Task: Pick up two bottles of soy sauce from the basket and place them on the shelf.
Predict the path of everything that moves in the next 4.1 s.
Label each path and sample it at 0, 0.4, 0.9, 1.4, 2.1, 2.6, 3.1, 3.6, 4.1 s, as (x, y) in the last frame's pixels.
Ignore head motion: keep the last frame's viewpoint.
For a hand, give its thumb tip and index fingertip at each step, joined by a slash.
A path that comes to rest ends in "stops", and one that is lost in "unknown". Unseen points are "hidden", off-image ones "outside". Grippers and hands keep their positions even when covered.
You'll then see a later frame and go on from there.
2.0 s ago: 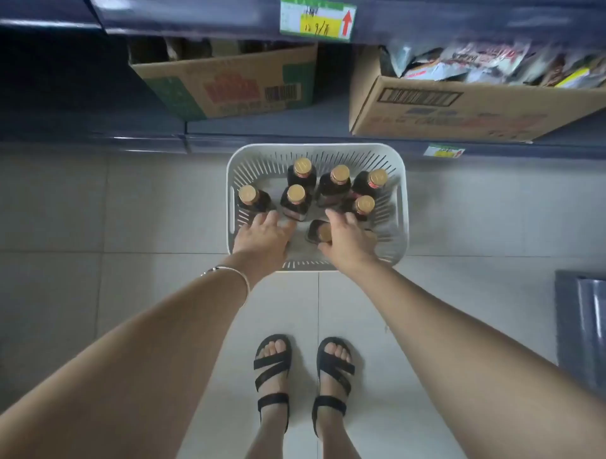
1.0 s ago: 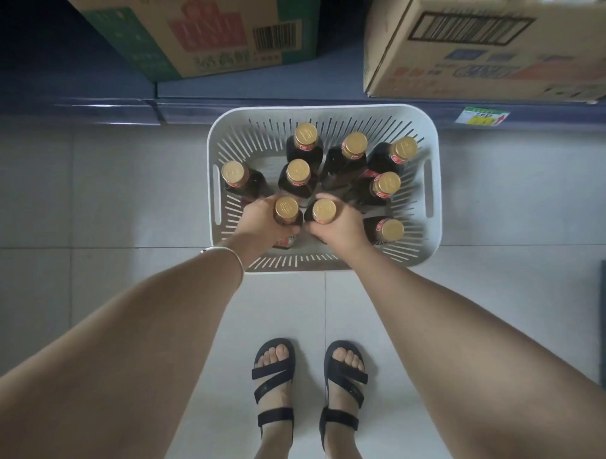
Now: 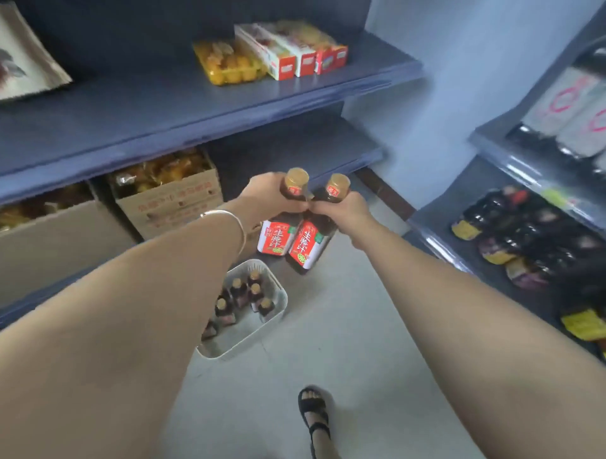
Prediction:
red-label soy sauce bottle: (282, 220) (579, 232) outside outside outside outside outside outside outside
red-label soy sauce bottle: (316, 227) outside outside outside outside outside outside stops
left hand: (311, 205)/(297, 193) outside outside outside outside outside outside outside outside
right hand: (305, 204)/(319, 200) outside outside outside outside outside outside outside outside

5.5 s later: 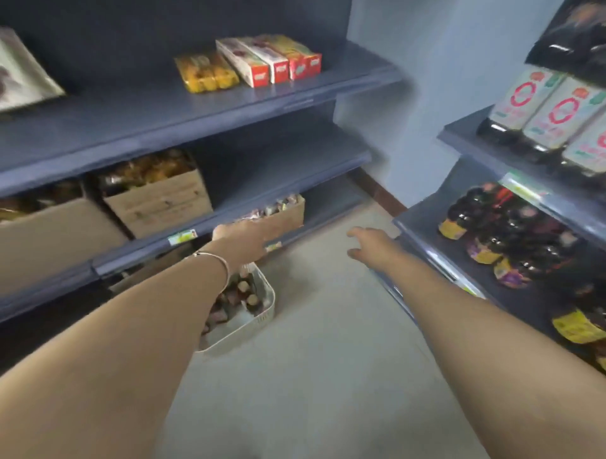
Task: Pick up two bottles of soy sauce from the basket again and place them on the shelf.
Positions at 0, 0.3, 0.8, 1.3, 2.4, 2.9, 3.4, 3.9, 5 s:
red-label soy sauce bottle: hidden (171, 301) (184, 313) (190, 320) (188, 255) (251, 167) (594, 262) outside outside
red-label soy sauce bottle: (219, 313) (219, 313) (219, 313) (216, 309) (224, 252) (309, 189) outside outside outside
left hand: (269, 240)/(271, 228) (200, 249)/(202, 243) (187, 286)/(189, 285) (187, 322)/(188, 311) (188, 239)/(191, 238) (275, 149)/(276, 129) outside outside outside
right hand: (347, 251)/(348, 232) (257, 252)/(257, 240) (214, 283)/(214, 280) (208, 316)/(214, 301) (212, 246)/(222, 243) (304, 171)/(319, 163) outside outside outside

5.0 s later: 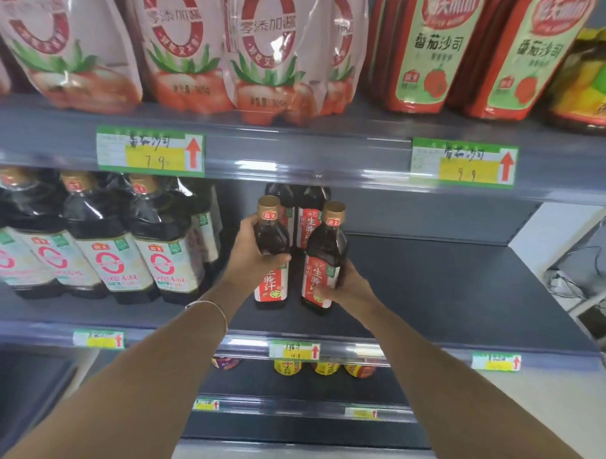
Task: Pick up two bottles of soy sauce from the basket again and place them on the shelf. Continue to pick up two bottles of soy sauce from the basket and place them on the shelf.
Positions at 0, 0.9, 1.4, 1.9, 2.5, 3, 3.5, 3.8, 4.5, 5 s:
red-label soy sauce bottle: (271, 256) (275, 238) (275, 233) (280, 224) stops
red-label soy sauce bottle: (324, 259) (316, 241) (319, 237) (317, 216) stops
left hand: (289, 256)/(270, 219) (282, 236)/(271, 201) (282, 256)/(267, 213) (200, 358)/(200, 346) outside unknown
right hand: (310, 293)/(324, 266) (311, 260)/(317, 243) (317, 273)/(337, 253) (264, 347)/(266, 338) outside outside outside outside outside outside

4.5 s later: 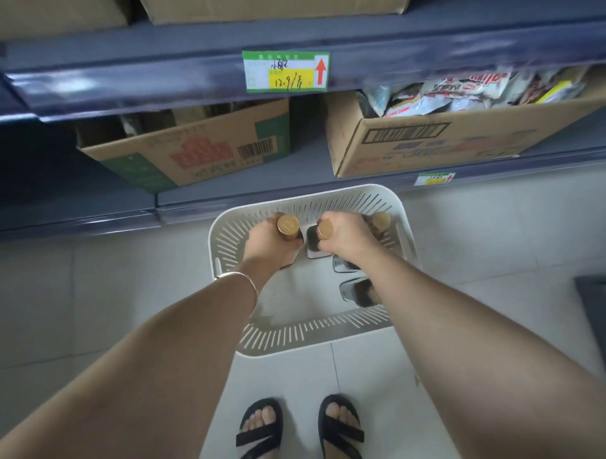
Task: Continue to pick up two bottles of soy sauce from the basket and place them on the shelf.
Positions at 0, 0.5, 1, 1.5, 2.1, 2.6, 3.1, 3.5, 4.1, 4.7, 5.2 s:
red-label soy sauce bottle: (288, 237) (327, 71) hidden hidden hidden hidden hidden hidden hidden hidden hidden
red-label soy sauce bottle: (320, 238) (441, 172) hidden hidden hidden hidden hidden hidden hidden hidden hidden
left hand: (299, 239)/(290, 225) (411, 51)/(375, 10) unknown
right hand: (321, 244)/(317, 229) (506, 93)/(538, 67) unknown

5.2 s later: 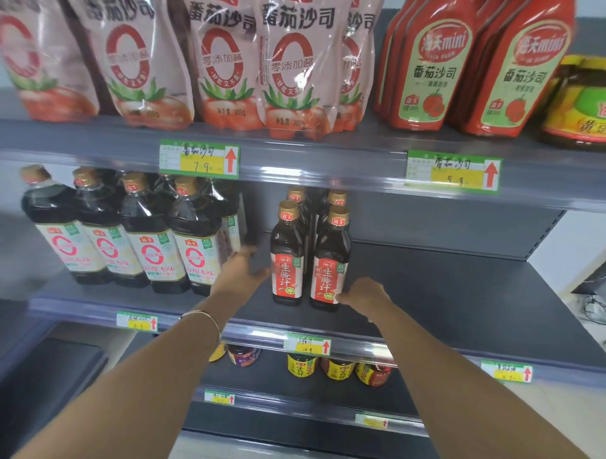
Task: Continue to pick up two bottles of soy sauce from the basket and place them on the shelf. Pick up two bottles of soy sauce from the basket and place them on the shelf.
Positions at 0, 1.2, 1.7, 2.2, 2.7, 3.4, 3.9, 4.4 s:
left hand: (269, 268)/(254, 247) outside outside outside outside outside outside outside
right hand: (331, 296)/(348, 298) outside outside outside outside outside outside outside

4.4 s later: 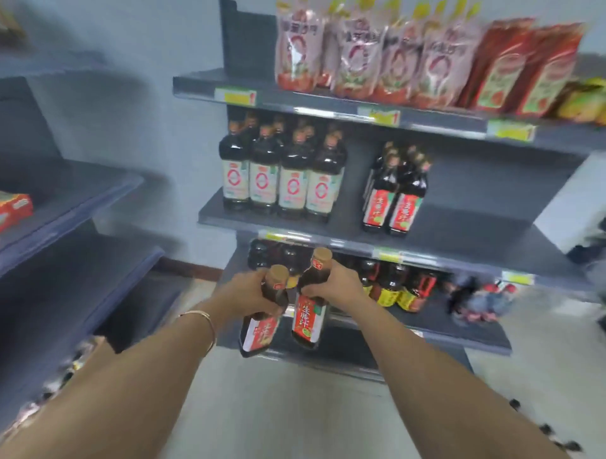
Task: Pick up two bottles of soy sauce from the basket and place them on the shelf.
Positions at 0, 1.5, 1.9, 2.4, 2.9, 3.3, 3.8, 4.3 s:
red-label soy sauce bottle: (264, 314) (475, 192) (473, 193) (461, 189) (446, 178) (443, 177) stops
red-label soy sauce bottle: (312, 301) (485, 198) (486, 200) (473, 200) (461, 191) (462, 191) (455, 192) (446, 191)
left hand: (282, 314)/(277, 288) (469, 191)/(462, 180) (466, 205)/(448, 186) (456, 206)/(432, 195) (440, 194)/(422, 185) (436, 198)/(417, 189) (427, 225)/(422, 224) (430, 225)/(418, 212)
right hand: (300, 290)/(313, 273) (470, 191)/(476, 184) (472, 204)/(479, 194) (457, 220)/(464, 214) (448, 213)/(452, 205) (447, 213)/(452, 206) (438, 217)/(443, 210) (426, 214)/(430, 206)

